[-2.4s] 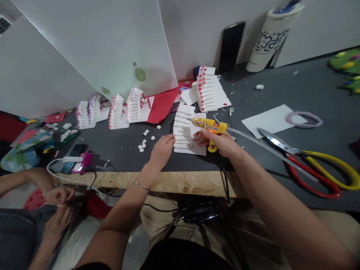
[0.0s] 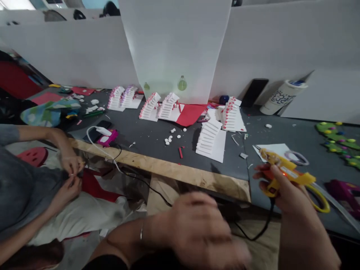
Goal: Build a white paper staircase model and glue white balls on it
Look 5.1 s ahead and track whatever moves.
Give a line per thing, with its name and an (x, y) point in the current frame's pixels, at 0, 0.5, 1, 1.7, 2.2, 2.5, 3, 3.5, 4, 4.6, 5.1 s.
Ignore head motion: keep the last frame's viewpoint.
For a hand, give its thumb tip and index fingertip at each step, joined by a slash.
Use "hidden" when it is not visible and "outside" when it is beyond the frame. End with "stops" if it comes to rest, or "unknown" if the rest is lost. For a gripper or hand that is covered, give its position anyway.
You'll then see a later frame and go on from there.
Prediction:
yellow hot glue gun: (283, 167) (264, 179) (244, 171) (237, 167) (290, 164) (270, 165) (243, 166) (240, 163) (258, 131) (245, 152) (245, 172)
small white ball: hidden (167, 139) (159, 136) (176, 150) (194, 150) (194, 151) (196, 154) (196, 153) (200, 147) (207, 139) (219, 147)
left hand: (216, 239)/(220, 238) (164, 142)/(169, 139) (161, 140)/(162, 136) (174, 151)/(175, 149) (193, 153)/(194, 150) (193, 154)/(195, 151) (196, 157)/(197, 154) (195, 157)/(197, 154) (205, 118)/(203, 105) (209, 140)/(206, 138) (222, 150)/(216, 147)
right hand: (268, 164)/(263, 167) (249, 176)/(246, 177) (236, 171)/(232, 172) (228, 167)/(224, 169) (280, 163)/(269, 164) unknown

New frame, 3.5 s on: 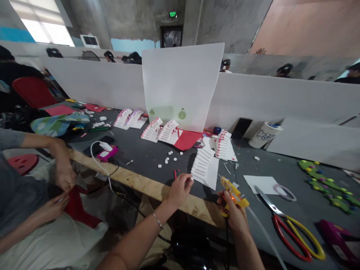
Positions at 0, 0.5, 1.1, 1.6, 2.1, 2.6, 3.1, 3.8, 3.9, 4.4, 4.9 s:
yellow hot glue gun: (233, 193) (247, 163) (236, 182) (237, 203) (236, 204) (236, 205) (236, 204) (231, 203) (232, 202) (231, 201) (236, 198)
small white ball: (192, 178) (196, 172) (202, 165) (213, 174) (213, 175) stops
left hand: (191, 182)/(193, 178) (202, 145)/(200, 134) (204, 166)/(202, 164) (215, 177)/(210, 174) (216, 179)/(211, 176) (214, 179)/(209, 175) (216, 180)/(210, 176) (215, 179)/(208, 175) stops
right hand: (224, 192)/(220, 194) (236, 157)/(234, 163) (223, 181)/(216, 188) (225, 202)/(224, 210) (224, 202)/(227, 214) (224, 204)/(227, 212) (223, 204)/(228, 212) (222, 201)/(227, 213) (223, 201)/(227, 213) (223, 201)/(227, 212) (227, 198)/(229, 208)

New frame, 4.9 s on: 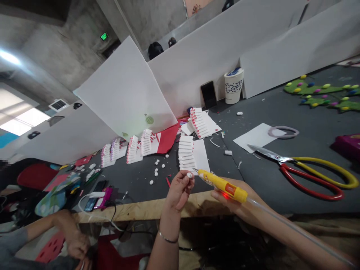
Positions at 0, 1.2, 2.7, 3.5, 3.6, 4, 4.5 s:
yellow hot glue gun: (222, 185) (229, 159) stops
small white ball: (190, 175) (177, 154) (181, 153) stops
left hand: (190, 177)/(189, 175) (177, 157)/(177, 154) (179, 156)/(183, 154) stops
right hand: (210, 192)/(220, 199) (218, 161)/(219, 171) stops

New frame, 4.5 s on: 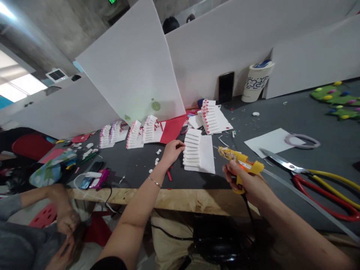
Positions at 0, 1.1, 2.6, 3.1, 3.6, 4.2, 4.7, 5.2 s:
yellow hot glue gun: (240, 160) (234, 163) (226, 177) (217, 190) (216, 190) (217, 191) (216, 191) (229, 179)
small white ball: hidden (158, 164) (182, 171) (187, 172) (185, 171) (187, 173) (186, 171) (179, 162)
left hand: (184, 148)/(185, 148) (157, 166)/(158, 165) (181, 171)/(184, 173) (186, 173)/(188, 170) (186, 172)/(187, 169) (187, 174)/(188, 170) (187, 173)/(187, 168) (179, 163)/(179, 160)
right hand: (228, 161)/(227, 170) (224, 163)/(224, 170) (211, 183)/(212, 187) (205, 197)/(213, 202) (205, 197)/(215, 205) (206, 197)/(215, 206) (206, 197)/(214, 206) (213, 186)/(216, 191)

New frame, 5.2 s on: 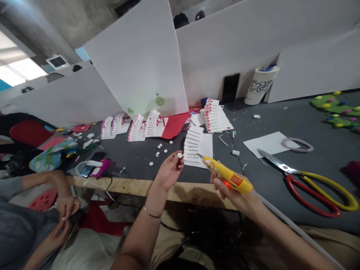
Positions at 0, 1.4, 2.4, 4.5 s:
yellow hot glue gun: (226, 173) (238, 164) (241, 164) (216, 189)
small white ball: (180, 155) (187, 137) hidden hidden
small white ball: hidden hidden (154, 150) (188, 168)
left hand: (180, 156)/(180, 154) (186, 140)/(189, 138) (153, 150)/(156, 152) (189, 173)/(187, 166)
right hand: (211, 178)/(213, 183) (222, 165)/(218, 172) (225, 167)/(223, 173) (205, 194)/(212, 199)

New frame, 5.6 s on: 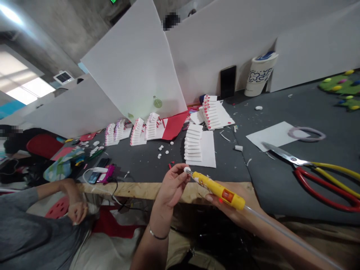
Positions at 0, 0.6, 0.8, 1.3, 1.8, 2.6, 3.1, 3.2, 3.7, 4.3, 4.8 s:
yellow hot glue gun: (218, 191) (217, 190) (220, 189) (234, 175) (230, 171) stops
small white ball: (187, 170) (184, 168) (182, 167) (180, 152) (186, 131) stops
left hand: (188, 174)/(186, 168) (186, 172)/(184, 167) (183, 170)/(181, 165) (182, 154)/(179, 150) (186, 134)/(187, 131) (186, 134)/(190, 135) (187, 134)/(190, 133) (187, 134)/(190, 133) (187, 133)/(190, 134) (186, 132)/(189, 132) (185, 132)/(188, 131)
right hand: (205, 195)/(215, 204) (204, 194)/(215, 203) (207, 193)/(216, 202) (215, 179)/(215, 182) (214, 175)/(214, 177) (212, 171)/(212, 176) stops

